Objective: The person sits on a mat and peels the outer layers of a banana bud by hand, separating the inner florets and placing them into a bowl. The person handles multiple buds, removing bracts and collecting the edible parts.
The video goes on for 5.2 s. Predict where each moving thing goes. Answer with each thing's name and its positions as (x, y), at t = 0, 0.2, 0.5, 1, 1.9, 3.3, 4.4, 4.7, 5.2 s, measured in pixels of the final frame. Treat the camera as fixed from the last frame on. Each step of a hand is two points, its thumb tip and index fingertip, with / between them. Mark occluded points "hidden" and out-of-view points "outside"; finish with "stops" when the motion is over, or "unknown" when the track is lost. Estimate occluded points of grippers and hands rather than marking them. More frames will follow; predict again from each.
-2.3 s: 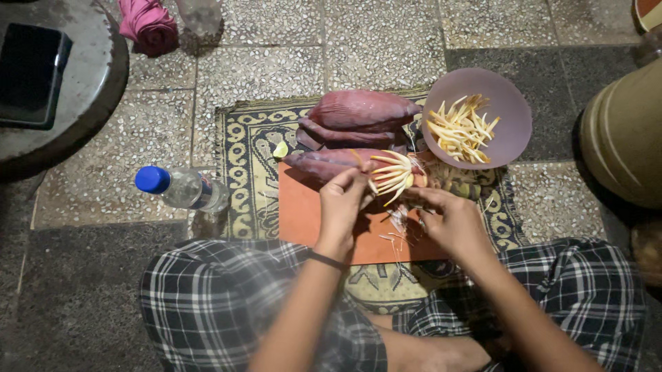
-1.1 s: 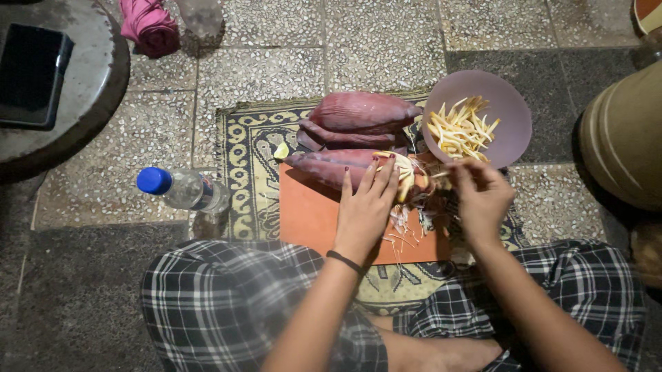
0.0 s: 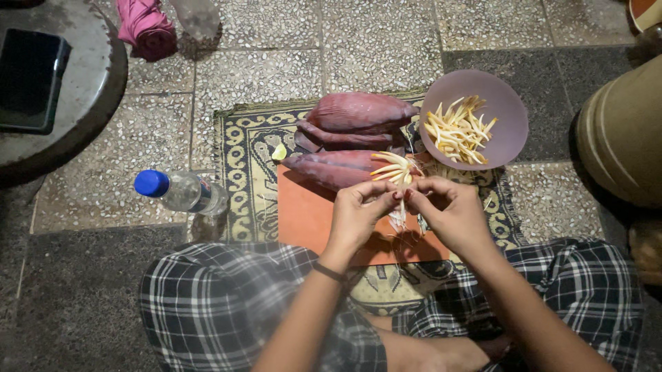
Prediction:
pale yellow banana floret: (401, 204) (398, 190) (374, 172) (398, 190) (396, 194) (469, 149) hidden hidden hidden
pale yellow banana floret: hidden hidden hidden hidden hidden hidden (430, 171) (406, 189) (403, 194)
left hand: (396, 193)/(399, 190) (391, 187)/(398, 183) (370, 180)/(377, 177) (390, 188)/(390, 178) (388, 186)/(393, 176) (386, 190)/(382, 167) (402, 205)/(399, 165) (400, 196)/(400, 189) (399, 192)/(398, 189)
right hand: (411, 195)/(407, 192) (414, 194)/(411, 187) (406, 213)/(409, 207) (406, 186)/(408, 177) (412, 179)/(408, 175) (460, 154)/(461, 139) (434, 184)/(427, 174) (414, 203)/(416, 191) (412, 202)/(415, 183)

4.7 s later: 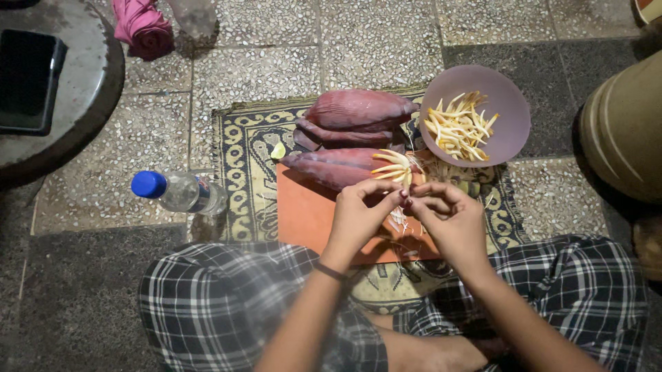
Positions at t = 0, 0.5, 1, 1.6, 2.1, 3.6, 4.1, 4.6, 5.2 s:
pale yellow banana floret: (405, 188) (403, 193) (399, 190) (403, 204) (407, 199) (391, 193) (466, 147) hidden hidden
left hand: (400, 195)/(400, 188) (399, 191)/(398, 188) (387, 184)/(398, 183) (399, 191)/(400, 185) (396, 189)/(398, 189) (383, 187)/(382, 185) (375, 184)/(380, 168) (378, 197)/(391, 166) (377, 194)/(386, 155)
right hand: (414, 202)/(416, 190) (411, 202)/(415, 182) (420, 200)/(416, 193) (412, 189)/(410, 174) (419, 191)/(410, 181) (403, 224)/(402, 209) (463, 153)/(468, 135) (409, 194)/(400, 177) (468, 188)/(459, 177)

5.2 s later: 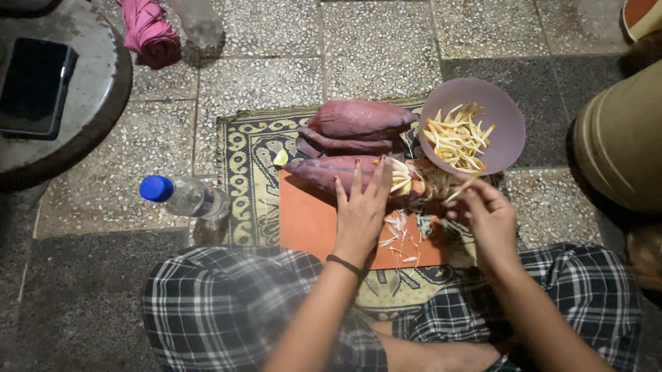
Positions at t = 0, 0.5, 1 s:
pale yellow banana floret: (460, 189) (421, 210) (410, 200)
left hand: (378, 197)/(387, 160) (416, 208)/(419, 201) (404, 201)/(405, 196)
right hand: (466, 192)/(457, 181) (430, 210)/(423, 202) (424, 208)/(425, 201)

